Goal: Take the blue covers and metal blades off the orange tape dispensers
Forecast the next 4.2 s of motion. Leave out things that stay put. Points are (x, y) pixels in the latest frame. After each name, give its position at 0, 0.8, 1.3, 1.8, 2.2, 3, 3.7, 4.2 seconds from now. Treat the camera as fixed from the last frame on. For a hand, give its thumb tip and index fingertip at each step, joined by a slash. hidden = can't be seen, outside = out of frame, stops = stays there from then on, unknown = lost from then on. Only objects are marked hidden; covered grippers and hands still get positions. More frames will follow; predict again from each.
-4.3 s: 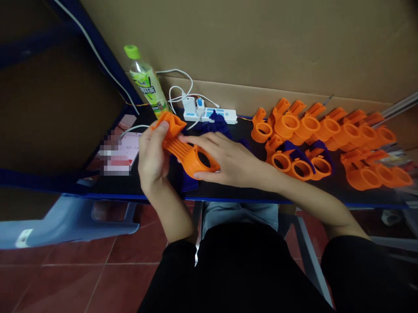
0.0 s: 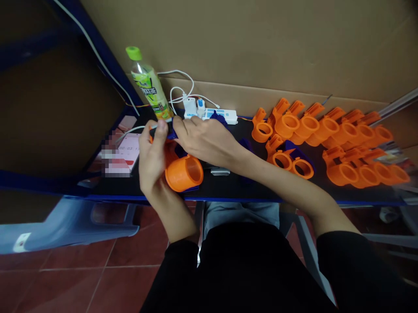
orange tape dispenser: (179, 165) (180, 162) (182, 165) (161, 171) (161, 165) (180, 170) (163, 157) (197, 160)
dark blade insert: hidden (173, 135) (182, 141) (148, 142) (148, 133) (181, 140) (216, 149) hidden
silver metal blade: hidden (174, 129) (179, 134) (205, 159) (218, 173) (220, 172) (220, 172) hidden
left hand: (165, 119)/(165, 134) (188, 135)/(176, 139) (193, 143)/(179, 145) (151, 139)/(157, 139) (140, 131)/(147, 135) (184, 140)/(179, 144) (140, 123)/(145, 134) (158, 139)/(173, 137)
right hand: (176, 132)/(175, 124) (184, 121)/(185, 127) (188, 131)/(187, 135) (225, 156)/(228, 159) (227, 171)/(225, 174) (193, 141)/(184, 137) (217, 150)/(216, 149) (210, 183)/(197, 156)

